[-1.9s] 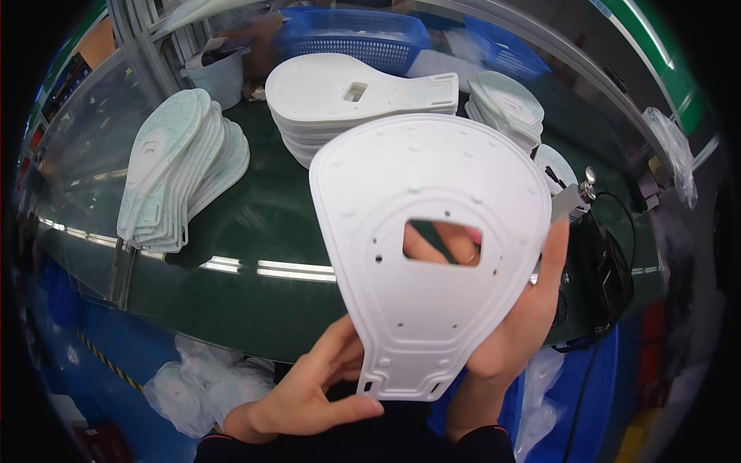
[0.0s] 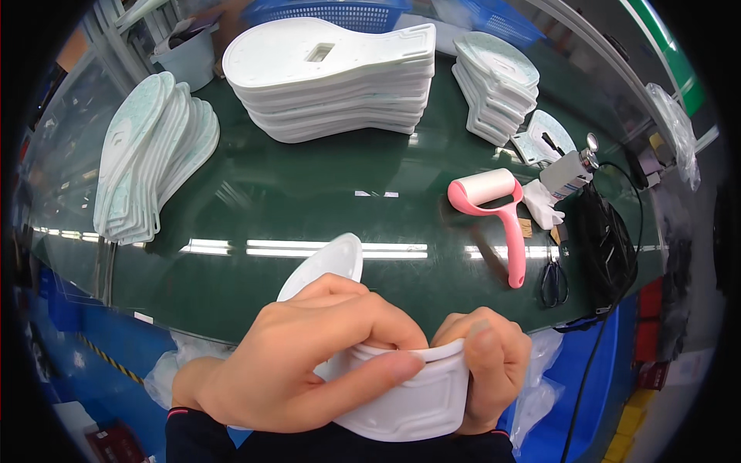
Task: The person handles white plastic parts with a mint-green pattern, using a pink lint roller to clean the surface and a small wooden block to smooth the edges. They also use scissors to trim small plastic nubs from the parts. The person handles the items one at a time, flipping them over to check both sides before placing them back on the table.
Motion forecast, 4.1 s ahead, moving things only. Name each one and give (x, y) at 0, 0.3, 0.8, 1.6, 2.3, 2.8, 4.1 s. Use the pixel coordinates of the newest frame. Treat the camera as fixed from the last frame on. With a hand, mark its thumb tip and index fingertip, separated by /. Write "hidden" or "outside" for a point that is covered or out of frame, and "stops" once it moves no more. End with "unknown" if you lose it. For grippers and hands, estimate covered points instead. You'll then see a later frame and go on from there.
white plastic part with mint-green pattern: (376, 388) (370, 370) (364, 378) (356, 394) (342, 399) (343, 398) (338, 321)
black-handled scissors: (553, 278) (553, 278) (547, 278) (500, 355) (483, 363) (475, 368) (515, 312)
left hand: (407, 373)/(410, 354) (373, 331)/(379, 321) (389, 341)/(401, 337) (381, 341)/(373, 343) (378, 336)/(365, 347) (376, 332)/(364, 342) (340, 279)/(342, 220)
right hand: (463, 328)/(430, 350) (505, 266)/(505, 260) (548, 294)/(561, 265) (480, 350)/(478, 367) (489, 346)/(463, 369) (486, 347)/(454, 369) (502, 311)/(532, 275)

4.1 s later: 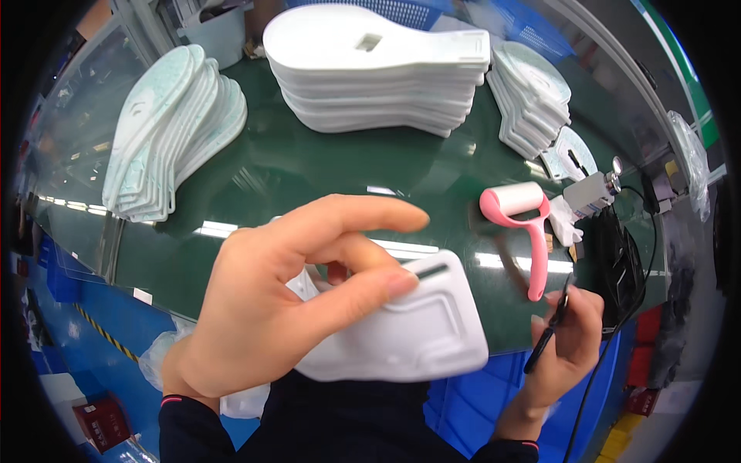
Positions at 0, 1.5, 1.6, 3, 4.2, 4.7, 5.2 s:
white plastic part with mint-green pattern: (388, 330) (306, 304) (309, 308) (336, 310) (356, 317) (361, 318) (334, 316)
black-handled scissors: (550, 326) (468, 369) (470, 371) (460, 381) (469, 391) (452, 395) (558, 282)
left hand: (393, 285)/(400, 222) (307, 362)/(263, 360) (311, 365)/(264, 363) (331, 379)/(300, 378) (331, 402)/(301, 389) (341, 396)/(314, 384) (301, 365)/(262, 356)
right hand: (530, 323)/(563, 291) (425, 335)/(444, 337) (423, 341)/(444, 355) (431, 349)/(427, 373) (436, 356)/(436, 383) (438, 354)/(427, 383) (549, 292)/(576, 262)

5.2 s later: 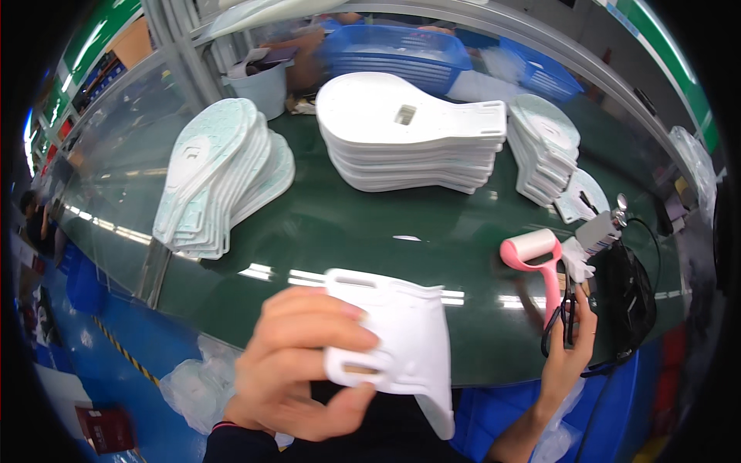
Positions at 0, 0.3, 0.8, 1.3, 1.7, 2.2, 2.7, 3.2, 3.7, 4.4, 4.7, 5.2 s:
white plastic part with mint-green pattern: (399, 336) (397, 314) (375, 283) (399, 252) (446, 292) (481, 286) (455, 299) (437, 284) (465, 279) (502, 259) (416, 233) (431, 300)
black-handled scissors: (565, 313) (572, 335) stops
left hand: (370, 374)/(354, 362) (326, 273)/(315, 263) (316, 255)/(265, 186) (291, 277)/(253, 219) (381, 431)/(413, 380) (391, 366)/(375, 306) (365, 367)/(343, 324) (345, 350)/(313, 304) (389, 364)/(375, 289) (420, 440)/(437, 370) (450, 405)/(411, 263) (278, 298)/(371, 249)
right hand: (560, 322)/(581, 294) (568, 339)/(583, 329) (430, 391)/(404, 375) (459, 374)/(454, 295) (494, 305)/(475, 274) (511, 354)/(501, 311) (488, 367)/(478, 316) (468, 369)/(461, 306) (558, 298)/(497, 263) (608, 227)/(535, 161) (449, 340)/(444, 263) (526, 368)/(506, 292)

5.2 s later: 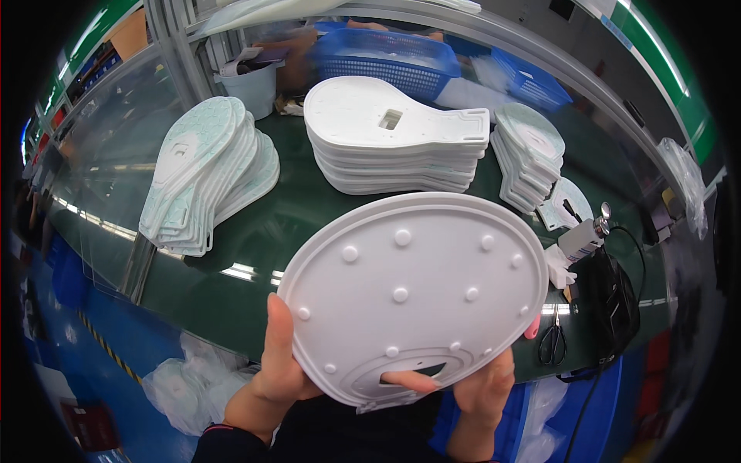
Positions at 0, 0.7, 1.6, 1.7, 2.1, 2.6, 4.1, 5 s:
white plastic part with mint-green pattern: (411, 301) (418, 281) (465, 269) (460, 274) (431, 282) (425, 351) (424, 357) (446, 353)
left hand: (262, 293)/(354, 249) (303, 304)/(302, 236) (396, 425)/(366, 337) (380, 416)/(393, 370) (363, 372)/(360, 356) (379, 377)/(384, 375) (391, 399)/(407, 368) (365, 375)/(356, 352)
right hand: (506, 371)/(487, 298) (521, 308)/(462, 270) (598, 200)/(494, 161) (590, 201)/(492, 160) (501, 275)/(464, 236) (496, 339)/(496, 296) (443, 351)/(456, 334) (462, 387)/(521, 305)

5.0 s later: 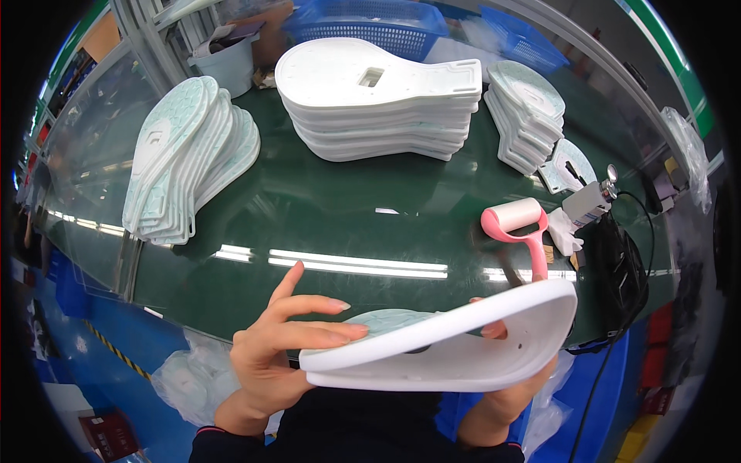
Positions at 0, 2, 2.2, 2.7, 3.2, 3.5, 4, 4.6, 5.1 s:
white plastic part with mint-green pattern: (446, 336) (406, 309) (350, 243) (341, 56) (364, 74) (367, 69) stops
white plastic part with mint-green pattern: (162, 139) (162, 139) (162, 139) (162, 139) (162, 139) (162, 139) (153, 147) (140, 75) (441, 283)
left hand: (353, 364)/(340, 339) (387, 338)/(384, 274) (264, 181)/(263, 133) (242, 24)/(276, 24) (284, 41)/(262, 41) (304, 39)/(276, 50) (195, 120)/(178, 102) (118, 108)/(120, 76) (389, 352)/(408, 299)
right hand: (465, 374)/(530, 277) (473, 300)/(408, 275) (412, 356)/(391, 295) (504, 114)/(488, 68) (483, 110)/(482, 63) (442, 105)/(483, 66) (479, 241)/(498, 184) (409, 315)/(405, 267) (528, 328)/(473, 269)

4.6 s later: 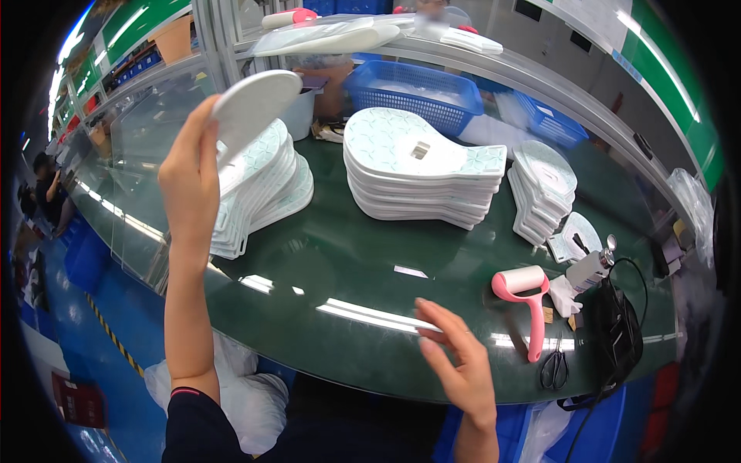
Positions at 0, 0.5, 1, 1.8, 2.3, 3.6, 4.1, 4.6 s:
white plastic part with mint-green pattern: (249, 113) (453, 316) (475, 317) (460, 324) (445, 322) (454, 361) (428, 387) (429, 342)
left hand: (216, 130)/(222, 103) (408, 365)/(428, 321) (392, 370)/(389, 306) (357, 355)/(363, 333) (347, 323)/(353, 314) (441, 356)/(438, 303) (299, 348)/(294, 357) (320, 422)/(339, 344)
right hand: (424, 343)/(426, 305) (516, 358)/(477, 314) (558, 373)/(541, 329) (529, 382)/(533, 337) (533, 362)/(513, 323) (505, 391)/(469, 350) (473, 410)/(475, 350) (473, 398)/(476, 335)

